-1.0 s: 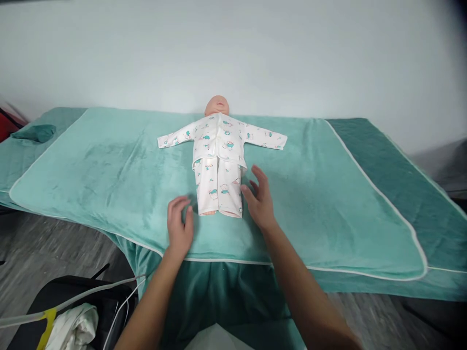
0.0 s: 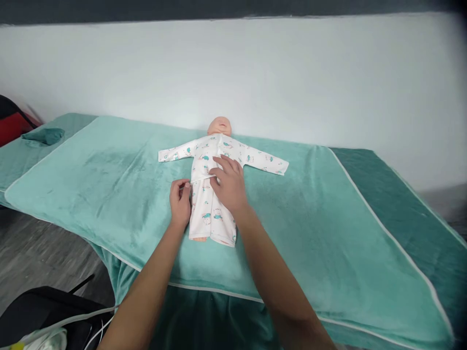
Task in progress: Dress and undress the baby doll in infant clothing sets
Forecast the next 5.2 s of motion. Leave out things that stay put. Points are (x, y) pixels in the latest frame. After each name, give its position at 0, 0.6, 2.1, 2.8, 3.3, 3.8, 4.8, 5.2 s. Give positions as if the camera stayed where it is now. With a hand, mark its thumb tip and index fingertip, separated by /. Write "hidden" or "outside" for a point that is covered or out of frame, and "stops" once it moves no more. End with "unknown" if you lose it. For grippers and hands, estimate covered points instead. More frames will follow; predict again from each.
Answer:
crumpled cream baby garment: (44, 340) (44, 340) outside (170, 261) (182, 236) (298, 209) (298, 198) (298, 198)
left hand: (188, 184)/(190, 182) (184, 184)/(187, 185) (45, 349)/(38, 338) (159, 230)/(155, 208) (169, 226)/(176, 212) (195, 168)/(200, 162) (220, 141)/(224, 136) (220, 141)/(224, 136)
right hand: (214, 176)/(208, 176) (221, 186)/(215, 185) (255, 234)/(255, 229) (191, 279)/(214, 210) (190, 243)/(198, 209) (286, 210)/(309, 194) (227, 138)/(222, 136) (228, 139)/(223, 136)

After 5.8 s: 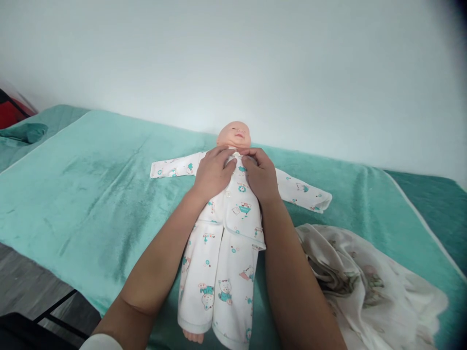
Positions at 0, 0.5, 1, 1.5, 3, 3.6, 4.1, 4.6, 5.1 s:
left hand: (233, 160)/(238, 152) (231, 161)/(238, 156) (231, 160)/(237, 155) (232, 161)/(237, 158) (231, 161)/(241, 158) (232, 173)/(234, 173) (227, 174)/(228, 174) stops
right hand: (244, 158)/(240, 154) (245, 159)/(240, 158) (245, 158)/(241, 157) (245, 159)/(241, 158) (245, 161)/(243, 152) (245, 166)/(240, 164) (241, 178)/(236, 174) (237, 176)/(228, 167) (239, 168)/(237, 173)

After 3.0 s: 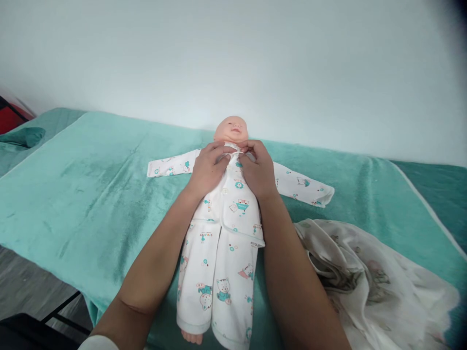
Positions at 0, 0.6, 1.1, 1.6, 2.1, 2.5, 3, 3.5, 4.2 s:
left hand: (227, 157)/(237, 153) (228, 169)/(230, 169) (223, 170)/(223, 170) (223, 172)/(223, 171) (223, 173)/(225, 171) (224, 169)/(226, 170) (226, 165)/(227, 167) (228, 168)/(229, 166) (227, 173)/(226, 180)
right hand: (242, 157)/(239, 148) (241, 162)/(235, 160) (237, 175)/(232, 170) (233, 172)/(223, 163) (235, 164)/(233, 169) (231, 173)/(230, 167) (231, 170)/(231, 167) (229, 169)/(233, 167) (225, 185)/(228, 178)

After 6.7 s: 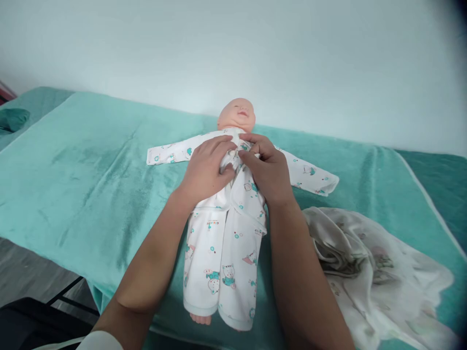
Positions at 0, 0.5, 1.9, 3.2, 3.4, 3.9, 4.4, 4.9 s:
white baby shirt with teal print: (231, 185) (232, 177) (229, 173) (230, 172) (230, 172) (230, 171) (230, 170) (226, 172)
left hand: (226, 166)/(237, 151) (207, 155)/(214, 145) (195, 154)/(200, 144) (195, 148)/(203, 135) (192, 147)/(200, 135) (182, 147)/(190, 138) stops
right hand: (241, 152)/(251, 164) (259, 152)/(266, 158) (258, 155)/(257, 146) (260, 148)/(256, 141) (264, 149)/(260, 140) (283, 154)/(283, 145) (270, 149)/(276, 133) (206, 148)/(202, 137)

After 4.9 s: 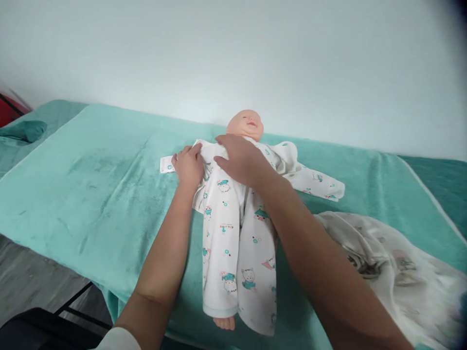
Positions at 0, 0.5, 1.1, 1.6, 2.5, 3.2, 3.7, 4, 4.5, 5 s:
baby doll: (242, 172) (245, 175) (244, 175) (266, 179) (253, 179) (247, 175) stops
white baby shirt with teal print: (237, 179) (238, 180) (237, 180) (222, 183) (242, 179) (246, 180) stops
left hand: (194, 156)/(202, 146) (193, 156)/(201, 147) (193, 156)/(202, 148) (190, 160)/(199, 150) (200, 165)/(205, 148) (197, 161)/(195, 155) (195, 161)/(191, 154) (195, 161)/(194, 154) (200, 164)/(200, 151) (253, 156)/(260, 152)
right hand: (220, 157)/(215, 147) (220, 162)/(212, 150) (204, 162)/(203, 157) (233, 151)/(234, 148) (252, 152)/(244, 146) (284, 177)/(288, 159) (295, 176)/(293, 162) (292, 175)/(291, 162) (289, 177)/(290, 162) (292, 175)/(293, 161)

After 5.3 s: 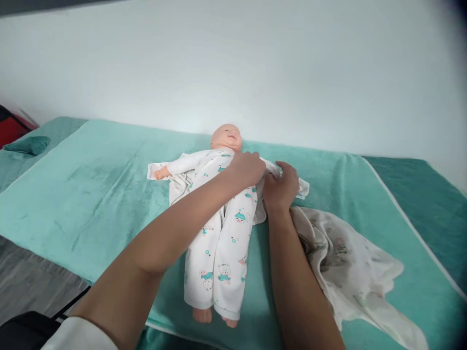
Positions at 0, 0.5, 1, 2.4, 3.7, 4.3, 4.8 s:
baby doll: (221, 177) (214, 176) (214, 176) (208, 178) (215, 180) stops
white baby shirt with teal print: (233, 185) (243, 188) (243, 189) (220, 187) stops
white baby pants with teal print: (217, 235) (217, 235) (217, 235) (217, 235) (208, 244) (209, 247) (211, 251)
left hand: (254, 172)/(254, 172) (248, 168)/(247, 156) (248, 171)/(251, 172) (203, 162)/(204, 154) (210, 179)/(209, 178) (187, 195)/(187, 196) (190, 218)/(182, 213)
right hand: (272, 176)/(275, 163) (271, 172)/(266, 168) (268, 173)/(266, 169) (253, 168)/(254, 158) (216, 181)/(226, 183) (236, 189)/(251, 206) (228, 226)/(237, 220)

